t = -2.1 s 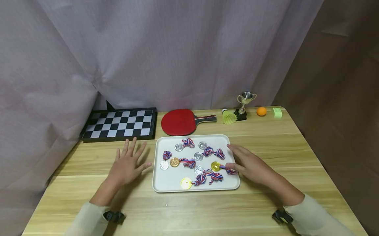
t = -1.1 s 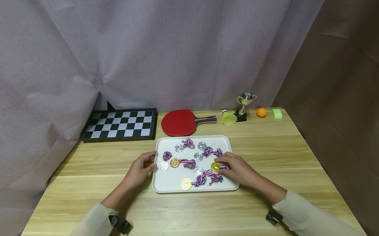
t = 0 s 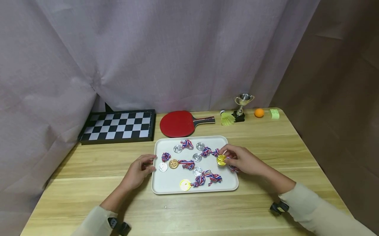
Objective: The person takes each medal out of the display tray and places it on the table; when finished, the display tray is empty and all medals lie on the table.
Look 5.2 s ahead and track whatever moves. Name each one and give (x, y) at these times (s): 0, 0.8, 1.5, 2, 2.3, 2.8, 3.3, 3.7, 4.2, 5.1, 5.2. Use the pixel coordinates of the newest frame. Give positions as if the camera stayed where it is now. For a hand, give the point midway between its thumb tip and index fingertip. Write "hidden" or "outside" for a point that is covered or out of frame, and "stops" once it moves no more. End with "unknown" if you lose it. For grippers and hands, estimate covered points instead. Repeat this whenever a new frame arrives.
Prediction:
gold medal with striped ribbon: (221, 160) (233, 131) stops
gold medal with striped ribbon: (185, 186) (185, 186) (185, 186) (185, 186) (185, 186) (185, 186) (185, 186) (183, 186) (184, 186) (208, 164) (218, 158)
right hand: (228, 157) (239, 129) (239, 129) (239, 130) (233, 137) (214, 161) (192, 180) (188, 184) (189, 185) (212, 161) (221, 155)

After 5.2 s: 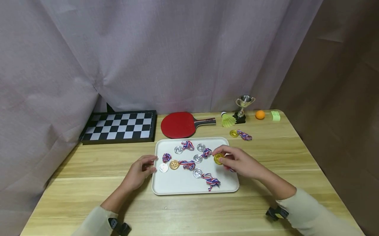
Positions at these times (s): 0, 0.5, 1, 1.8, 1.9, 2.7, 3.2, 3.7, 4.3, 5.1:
gold medal with striped ribbon: (219, 159) (254, 135) (255, 132) stops
silver medal with striped ribbon: (198, 173) (198, 173) (198, 173) (198, 173) (198, 173) (198, 173) (198, 173) (199, 174) (201, 171) (241, 143)
right hand: (222, 157) (257, 132) (259, 129) (261, 127) (260, 127) (211, 165) (203, 172) (206, 173) (207, 168) (245, 141)

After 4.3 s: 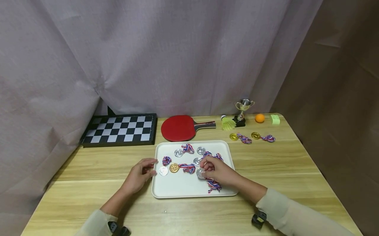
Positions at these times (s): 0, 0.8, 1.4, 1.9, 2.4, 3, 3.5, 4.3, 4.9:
silver medal with striped ribbon: (201, 174) (241, 146) (281, 132) (279, 134) stops
right hand: (207, 171) (245, 144) (285, 129) (285, 132) (284, 130) (284, 126) (260, 132) (214, 142) (208, 151)

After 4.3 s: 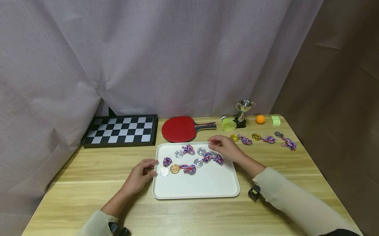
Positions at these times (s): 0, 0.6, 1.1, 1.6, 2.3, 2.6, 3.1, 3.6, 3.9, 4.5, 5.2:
silver medal with striped ribbon: (201, 152) (201, 154) (204, 153) (205, 154) (209, 141) (214, 136) (237, 141) (240, 153) stops
right hand: (215, 143) (208, 152) (208, 151) (210, 152) (214, 139) (219, 134) (239, 139) (244, 150) (243, 151) (243, 149) (210, 156)

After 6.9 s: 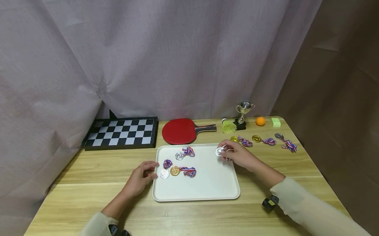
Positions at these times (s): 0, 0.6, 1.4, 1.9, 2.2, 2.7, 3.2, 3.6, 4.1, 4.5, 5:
silver medal with striped ribbon: (220, 151) (256, 153) (265, 155) stops
right hand: (225, 150) (259, 150) (268, 153) (268, 153) (269, 152) (269, 148) (246, 149) (216, 156) (188, 165) (182, 171) (186, 170)

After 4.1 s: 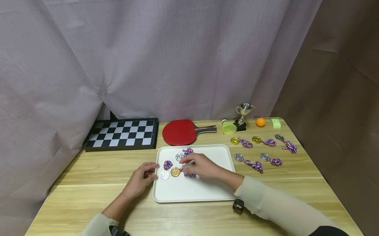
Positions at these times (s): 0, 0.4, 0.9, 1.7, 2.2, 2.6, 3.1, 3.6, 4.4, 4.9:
bronze medal with striped ribbon: (175, 172) (175, 172) (178, 173) (213, 153) (255, 153) (285, 155) (290, 158) stops
right hand: (188, 166) (183, 171) (187, 171) (218, 152) (259, 150) (286, 151) (294, 155) (294, 154) (286, 150) (257, 150)

